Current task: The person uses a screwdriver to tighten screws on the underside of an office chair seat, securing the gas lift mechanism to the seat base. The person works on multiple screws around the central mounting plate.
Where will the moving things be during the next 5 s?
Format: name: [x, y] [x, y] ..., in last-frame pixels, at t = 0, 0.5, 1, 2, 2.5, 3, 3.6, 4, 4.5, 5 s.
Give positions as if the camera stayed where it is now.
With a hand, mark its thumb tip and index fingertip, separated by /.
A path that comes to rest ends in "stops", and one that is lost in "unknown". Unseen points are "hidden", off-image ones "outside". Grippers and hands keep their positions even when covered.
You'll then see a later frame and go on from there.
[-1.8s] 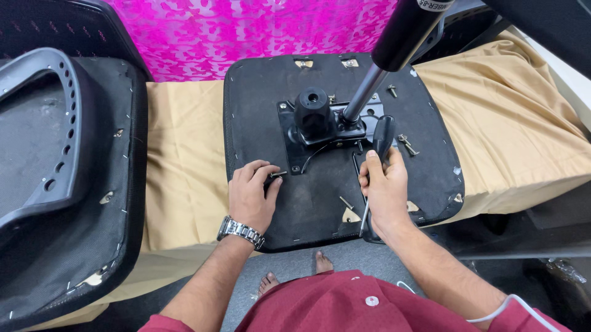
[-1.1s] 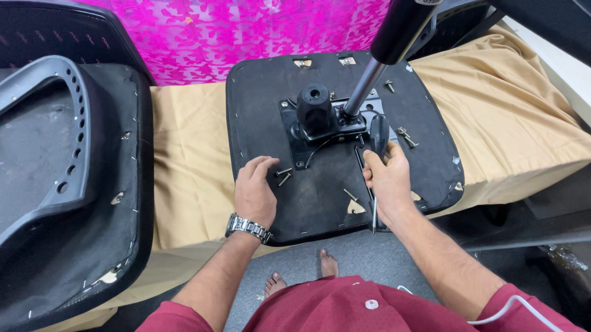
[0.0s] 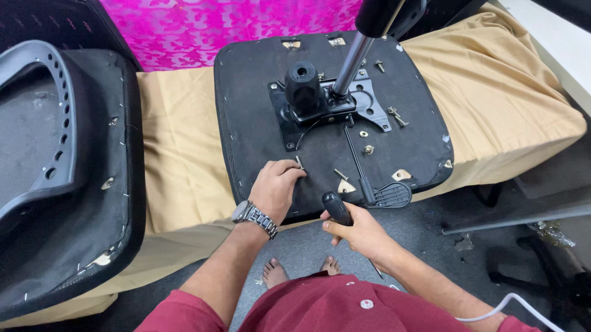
black-handled screwdriver: [347, 226] [343, 225] [404, 247] [410, 216] [388, 231] [431, 219] [480, 201] [477, 183] [457, 141] [454, 117]
black chair seat with gas lift: [331, 123] [331, 123] [342, 123] [348, 134] [353, 133] [363, 136] [372, 143] [355, 147] [333, 140] [345, 131]
silver screw: [308, 186] [347, 186] [401, 184] stops
left hand: [293, 178]/[303, 173] [309, 165]/[313, 158] [249, 182]/[231, 174] [283, 189]/[257, 204] [305, 194]/[280, 210] [265, 118]/[251, 136] [285, 141]/[267, 138] [273, 182]/[253, 177] [270, 211]/[258, 206] [307, 218]/[294, 220]
right hand: [324, 227]/[322, 222] [323, 228]/[323, 222] [389, 228]/[382, 224] [422, 183]/[420, 186] [400, 197]/[386, 200] [436, 189]/[425, 193] [459, 185]/[462, 188] [453, 176]/[456, 173] [433, 141]/[434, 137] [434, 120]/[435, 120]

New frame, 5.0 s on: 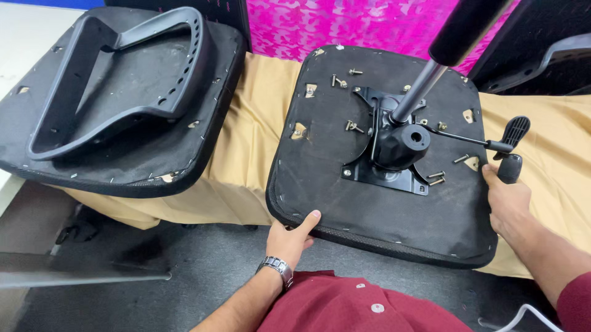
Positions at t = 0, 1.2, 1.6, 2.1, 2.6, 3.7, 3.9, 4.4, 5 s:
black-handled screwdriver: [509, 172] [476, 261] [516, 229] [434, 238] [436, 229] [465, 249] [470, 250] [508, 253] [533, 221]
black chair seat with gas lift: [383, 150] [374, 151] [384, 151] [383, 142] [366, 136] [393, 131] [390, 133] [404, 141] [411, 154]
left hand: [315, 214]/[305, 215] [274, 171]/[259, 183] [299, 189]/[281, 200] [322, 195]/[308, 209] [318, 208]/[314, 226] [339, 67]/[323, 67] [334, 69]/[324, 70] [325, 83]/[314, 90] [304, 122]/[294, 129]
right hand: [485, 168]/[486, 169] [470, 232]/[467, 243] [512, 205]/[504, 215] [424, 216]/[423, 226] [431, 205]/[425, 216] [454, 227]/[455, 237] [457, 228]/[457, 239] [490, 230]/[489, 237] [509, 209]/[513, 218]

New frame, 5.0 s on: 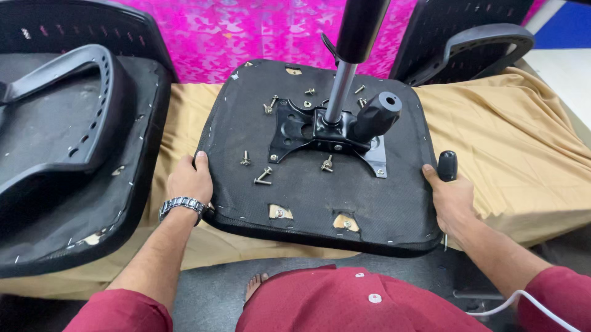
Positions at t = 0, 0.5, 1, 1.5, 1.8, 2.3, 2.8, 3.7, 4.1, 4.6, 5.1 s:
black-handled screwdriver: [447, 173] [436, 149] [417, 132] [403, 132] [399, 138] [383, 154] [377, 161] [373, 175] [373, 179] [372, 178] [366, 182]
black chair seat with gas lift: [319, 154] [312, 149] [298, 144] [299, 149] stops
silver screw with washer: [346, 223] [346, 223] [346, 223] [344, 210] [340, 209] [338, 212] [336, 208] hidden hidden hidden hidden
left hand: [202, 154]/[197, 164] [193, 170]/[191, 182] [190, 198]/[171, 197] [347, 213]/[349, 210] [341, 211]/[345, 208] [342, 213]/[344, 210] [356, 216]/[350, 204] [353, 213]/[346, 205] [351, 213]/[347, 206] [351, 213]/[345, 206] [357, 210]/[352, 207]
right hand: [425, 169]/[432, 175] [416, 146]/[421, 153] [401, 131]/[412, 133] [397, 114]/[387, 117] [401, 123]/[384, 125] [378, 147]/[365, 141] [361, 182]/[353, 165] [360, 203]/[355, 183] [360, 206]/[357, 188] [363, 207]/[355, 193] [359, 208]/[356, 185]

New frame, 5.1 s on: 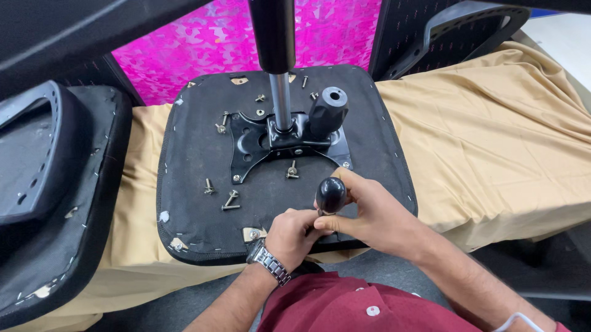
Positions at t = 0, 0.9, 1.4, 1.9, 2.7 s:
black-handled screwdriver: [330, 197] [346, 189] [333, 185] [339, 189] [335, 183]
right hand: [318, 223]/[320, 199] [325, 221]/[326, 206] [329, 212]/[322, 196] [325, 219]/[325, 200] [328, 214]/[321, 196]

